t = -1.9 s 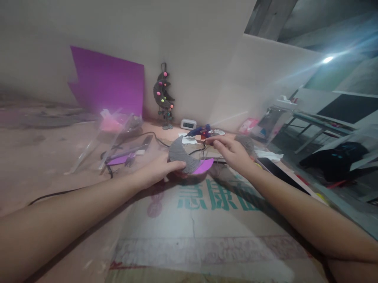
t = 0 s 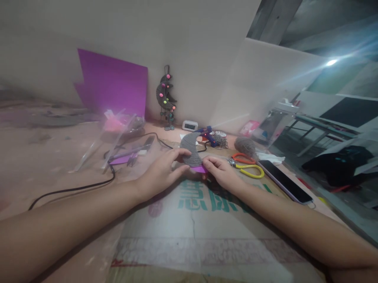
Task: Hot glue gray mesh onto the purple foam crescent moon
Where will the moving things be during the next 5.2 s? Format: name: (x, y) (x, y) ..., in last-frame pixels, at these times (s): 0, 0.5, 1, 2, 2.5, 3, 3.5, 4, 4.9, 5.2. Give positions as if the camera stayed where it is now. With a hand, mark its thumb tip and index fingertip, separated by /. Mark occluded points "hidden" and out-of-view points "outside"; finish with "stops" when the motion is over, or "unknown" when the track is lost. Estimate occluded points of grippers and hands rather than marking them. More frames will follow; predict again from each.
left hand: (186, 165)/(190, 154) (185, 162)/(191, 154) (184, 158)/(187, 155) (187, 170)/(191, 166) (186, 166)/(188, 162) (187, 168)/(189, 164) (184, 163)/(188, 161) (184, 161)/(188, 158) (185, 158)/(186, 155) (184, 158)/(182, 143)
right hand: (202, 160)/(202, 171) (202, 160)/(204, 173) (204, 159)/(206, 169) (203, 160)/(206, 169) (204, 159)/(207, 169) (205, 158)/(206, 166) (212, 151)/(210, 155) (202, 162)/(204, 170) (200, 164)/(199, 170) (199, 164)/(201, 171)

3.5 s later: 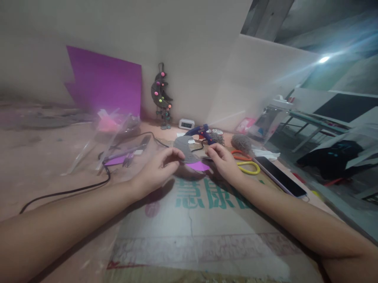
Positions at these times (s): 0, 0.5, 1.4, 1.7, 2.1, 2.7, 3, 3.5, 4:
left hand: (181, 162)/(184, 160) (180, 160)/(184, 157) (182, 156)/(183, 154) (181, 156)/(179, 142) (186, 168)/(188, 167) (173, 149)/(176, 156) (177, 151)/(180, 158) (177, 152)/(174, 162) (177, 151)/(174, 161)
right hand: (208, 149)/(206, 153) (198, 160)/(201, 168) (197, 162)/(196, 168) (196, 163)/(198, 169) (195, 168)/(194, 173) (200, 159)/(198, 164) (198, 159)/(200, 167) (205, 150)/(205, 157) (208, 148)/(206, 154)

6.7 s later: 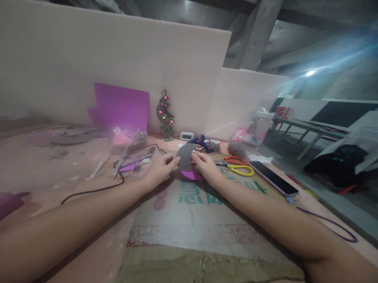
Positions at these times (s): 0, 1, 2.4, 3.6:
left hand: (181, 158)/(177, 167) (179, 156)/(181, 159) (183, 164)/(185, 162) (177, 158)/(175, 158)

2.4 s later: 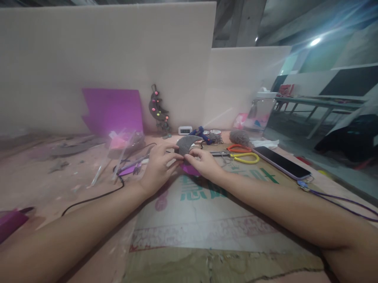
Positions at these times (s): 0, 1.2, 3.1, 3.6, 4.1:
purple foam crescent wrapped in gray yarn: (185, 149) (183, 150) (183, 150) (182, 150) (177, 152)
left hand: (181, 160)/(183, 158) (175, 154)/(173, 155) (177, 153)/(177, 151) (174, 150)/(179, 153) (176, 152)/(177, 157)

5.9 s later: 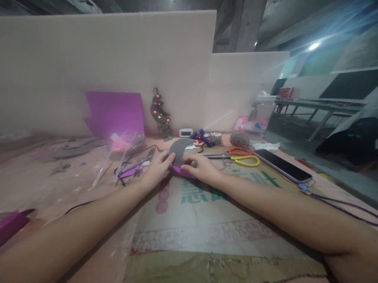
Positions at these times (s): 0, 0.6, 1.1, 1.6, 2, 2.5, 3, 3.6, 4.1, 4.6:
purple foam crescent wrapped in gray yarn: (178, 154) (178, 154) (178, 153) (181, 154) (179, 162) (176, 157) (177, 157) (177, 155) stops
right hand: (182, 166)/(182, 165) (182, 163)/(182, 167) (186, 158)/(188, 163) (183, 162)/(185, 165) (184, 164)/(181, 163) (184, 163)/(180, 161) (186, 160)/(183, 155) (192, 154)/(190, 148) (208, 150)/(206, 141) (208, 149)/(208, 137)

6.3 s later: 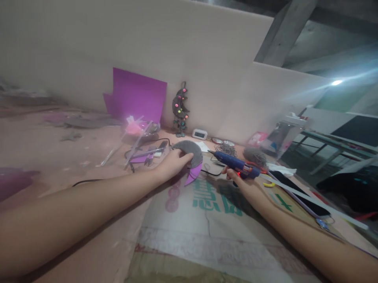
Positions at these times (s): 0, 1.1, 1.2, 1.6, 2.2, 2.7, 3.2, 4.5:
blue hot glue gun: (236, 164) (226, 180) stops
right hand: (227, 168)/(225, 171) (217, 185)/(223, 188) stops

